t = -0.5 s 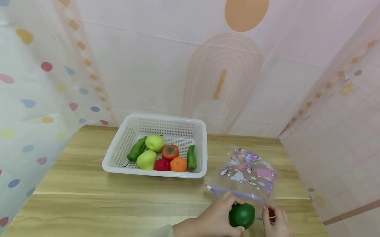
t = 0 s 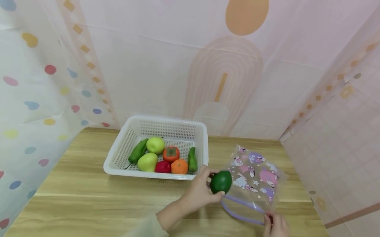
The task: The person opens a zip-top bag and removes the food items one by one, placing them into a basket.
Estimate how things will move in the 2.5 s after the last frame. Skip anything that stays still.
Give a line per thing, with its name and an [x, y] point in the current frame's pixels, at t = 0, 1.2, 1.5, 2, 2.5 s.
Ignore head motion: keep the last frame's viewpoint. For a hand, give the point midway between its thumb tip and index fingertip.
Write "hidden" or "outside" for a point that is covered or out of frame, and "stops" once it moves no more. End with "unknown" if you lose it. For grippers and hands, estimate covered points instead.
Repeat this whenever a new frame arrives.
dark green avocado: [221, 182] [185, 144] [186, 148] stops
clear zip-top bag with cartoon print: [252, 184] [249, 182] [245, 181] [237, 176] [235, 172]
left hand: [213, 181] [178, 144] [178, 147] [178, 148] [175, 150]
right hand: [258, 211] [259, 212] [254, 213] [248, 207] [246, 201]

